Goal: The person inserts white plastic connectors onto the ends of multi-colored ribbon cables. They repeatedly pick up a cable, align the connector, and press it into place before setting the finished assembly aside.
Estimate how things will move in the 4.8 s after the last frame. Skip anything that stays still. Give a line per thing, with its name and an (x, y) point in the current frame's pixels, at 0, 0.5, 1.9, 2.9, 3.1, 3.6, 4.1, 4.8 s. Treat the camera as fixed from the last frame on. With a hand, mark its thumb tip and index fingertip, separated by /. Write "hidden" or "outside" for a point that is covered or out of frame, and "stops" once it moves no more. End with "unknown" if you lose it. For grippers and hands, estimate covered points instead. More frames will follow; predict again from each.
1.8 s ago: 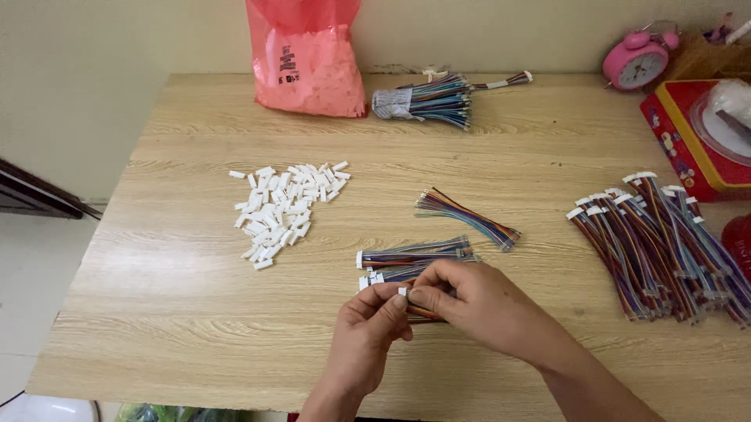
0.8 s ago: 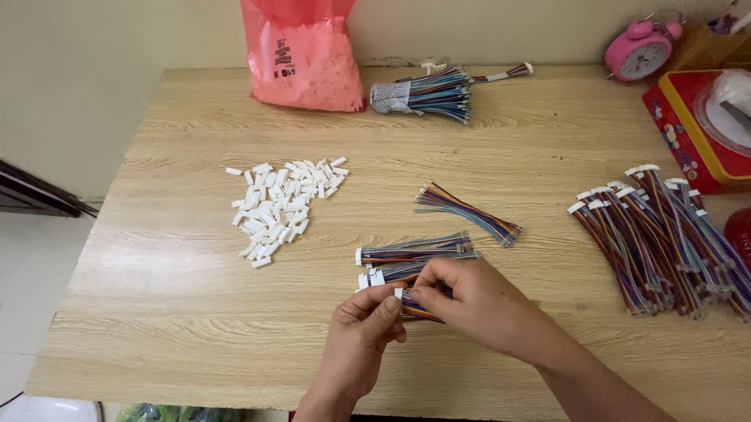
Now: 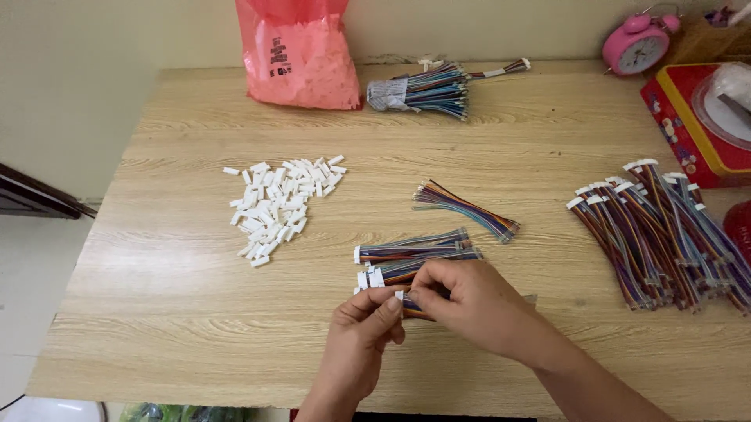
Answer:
multi-colored ribbon cable with white connector: (420, 307) (421, 307) (438, 322) (423, 311) (424, 308) (426, 310) (434, 306) (431, 306)
left hand: (394, 301)/(402, 293) (400, 304)/(408, 296) (402, 317)/(409, 310) (397, 309)/(404, 300) (394, 305)/(404, 301) (399, 311)/(404, 303) (393, 308)/(400, 300) (398, 314)/(405, 304)
right hand: (412, 298)/(420, 300) (412, 295)/(422, 301) (422, 303)/(424, 314) (415, 299)/(424, 303) (411, 298)/(422, 298) (411, 301)/(422, 303) (411, 313)/(419, 309) (410, 313)/(417, 302)

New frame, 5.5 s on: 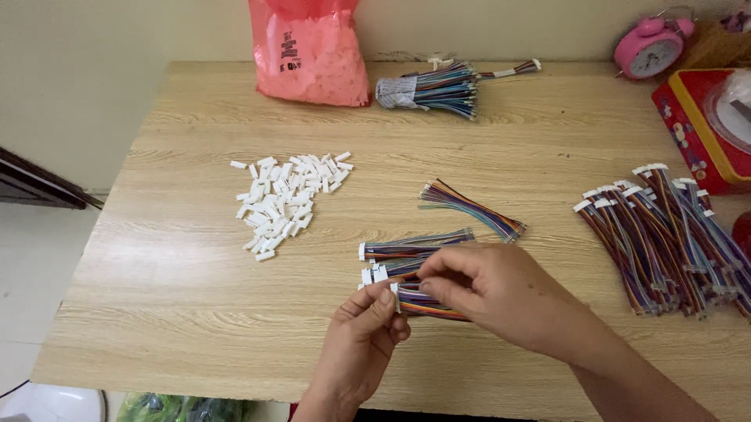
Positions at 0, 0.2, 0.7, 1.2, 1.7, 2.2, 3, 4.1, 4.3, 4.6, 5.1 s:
multi-colored ribbon cable with white connector: (432, 302) (427, 304) (425, 299) (433, 298) (434, 297) (430, 297) (432, 303) (437, 299) (445, 303) (448, 302) (438, 312)
left hand: (386, 294)/(395, 291) (394, 299)/(402, 291) (397, 297)/(402, 288) (401, 301)/(407, 293) (401, 299)/(408, 292) (396, 289)/(394, 268) (400, 287)/(409, 289) (394, 294)/(403, 274) (396, 296)/(409, 283) (402, 297)/(411, 291) (404, 298)/(409, 302)
right hand: (426, 288)/(428, 275) (420, 298)/(424, 289) (413, 296)/(423, 285) (414, 297)/(421, 290) (414, 293)/(424, 286) (422, 284)/(428, 281) (416, 290)/(427, 284) (419, 297)/(426, 288) (421, 304)/(428, 293) (428, 307)/(437, 298) (422, 308)/(423, 299)

